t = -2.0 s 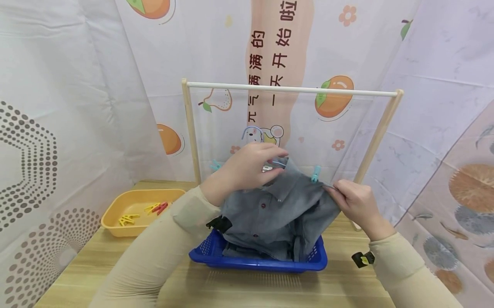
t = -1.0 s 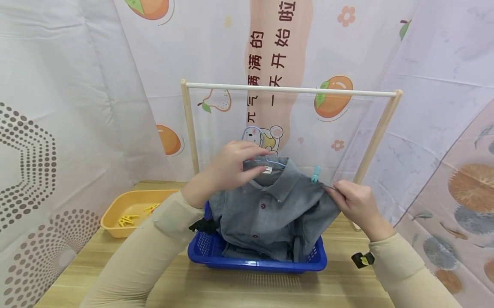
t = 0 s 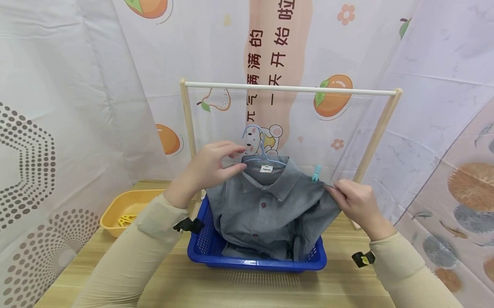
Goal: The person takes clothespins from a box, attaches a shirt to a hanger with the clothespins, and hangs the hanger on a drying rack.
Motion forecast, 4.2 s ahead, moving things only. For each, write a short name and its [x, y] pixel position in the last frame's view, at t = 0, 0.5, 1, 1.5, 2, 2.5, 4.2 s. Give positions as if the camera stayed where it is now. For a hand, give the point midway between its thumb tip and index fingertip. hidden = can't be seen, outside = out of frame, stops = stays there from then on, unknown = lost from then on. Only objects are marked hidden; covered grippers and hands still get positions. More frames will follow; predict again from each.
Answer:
left hand: [244, 159] [236, 158] [229, 161] [224, 165] [218, 167] [211, 170] [201, 190]

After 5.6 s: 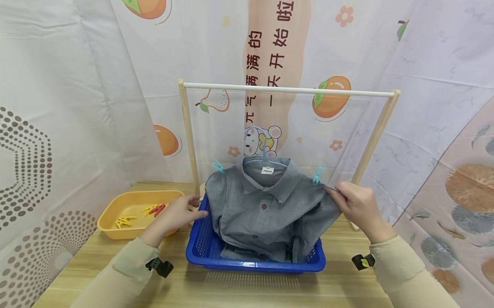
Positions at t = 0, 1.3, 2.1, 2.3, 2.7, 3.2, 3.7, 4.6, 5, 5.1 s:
gray shirt clipped to a blue hanger: [267, 209] [273, 206] [278, 185] [280, 186] [278, 190] [280, 190] [284, 191] [289, 192] stops
blue plastic basket: [255, 243] [256, 242] [256, 241] [256, 241] [255, 241] [260, 242] [271, 244] [293, 244] [303, 244] [305, 244]
left hand: [200, 207] [200, 213] [200, 213] [200, 213] [200, 213] [204, 213] [213, 214] [235, 215] [245, 217] [247, 218]
right hand: [334, 196] [341, 192] [351, 175] [350, 174] [347, 176] [348, 175] [350, 174] stops

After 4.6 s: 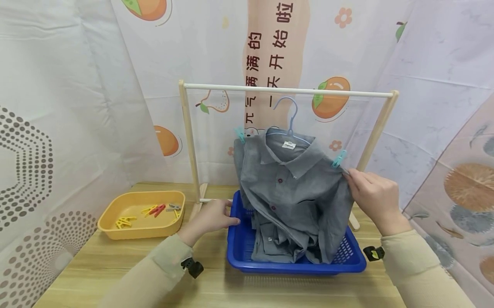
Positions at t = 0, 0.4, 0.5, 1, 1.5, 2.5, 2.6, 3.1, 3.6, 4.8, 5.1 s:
gray shirt clipped to a blue hanger: [289, 192] [291, 191] [291, 191] [292, 190] [295, 190] [301, 188] [303, 187] [307, 186] stops
blue plastic basket: [293, 244] [303, 243] [305, 243] [314, 243] [319, 243] stops
left hand: [235, 215] [245, 217] [247, 218] [256, 222] [258, 225] [259, 225] [259, 225] [260, 224] [260, 224] [266, 196] [272, 196]
right hand: [350, 174] [351, 173] [351, 173] [350, 174] [350, 174] [360, 171] [362, 172] [370, 172] [376, 176] stops

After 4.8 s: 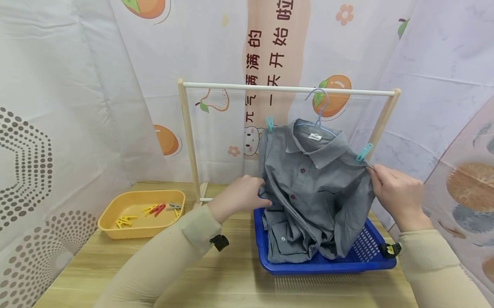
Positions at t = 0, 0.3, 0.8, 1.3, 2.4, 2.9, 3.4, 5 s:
gray shirt clipped to a blue hanger: [311, 185] [311, 185] [311, 185] [312, 184] [317, 184] [319, 184] [321, 184] [320, 191]
left hand: [266, 196] [272, 196] [284, 200] [295, 210] [306, 219] [305, 228] [299, 233] unknown
right hand: [377, 174] [377, 174] [378, 174] [380, 176] [384, 173] stops

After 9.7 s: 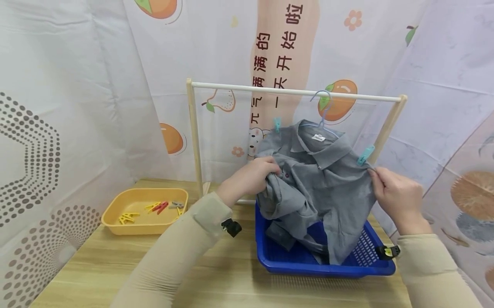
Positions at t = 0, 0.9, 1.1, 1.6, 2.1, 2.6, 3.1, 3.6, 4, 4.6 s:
gray shirt clipped to a blue hanger: [316, 183] [307, 183] [302, 183] [292, 183] [282, 182] [273, 180] [268, 180] [265, 182] [265, 183] [269, 187]
left hand: [270, 178] [254, 176] [249, 176] [233, 174] [216, 174] [204, 176] [195, 178] [195, 184] [198, 191] [197, 193]
right hand: [377, 175] [363, 172] [359, 174] [347, 172] [338, 169] [330, 166] [324, 167] stops

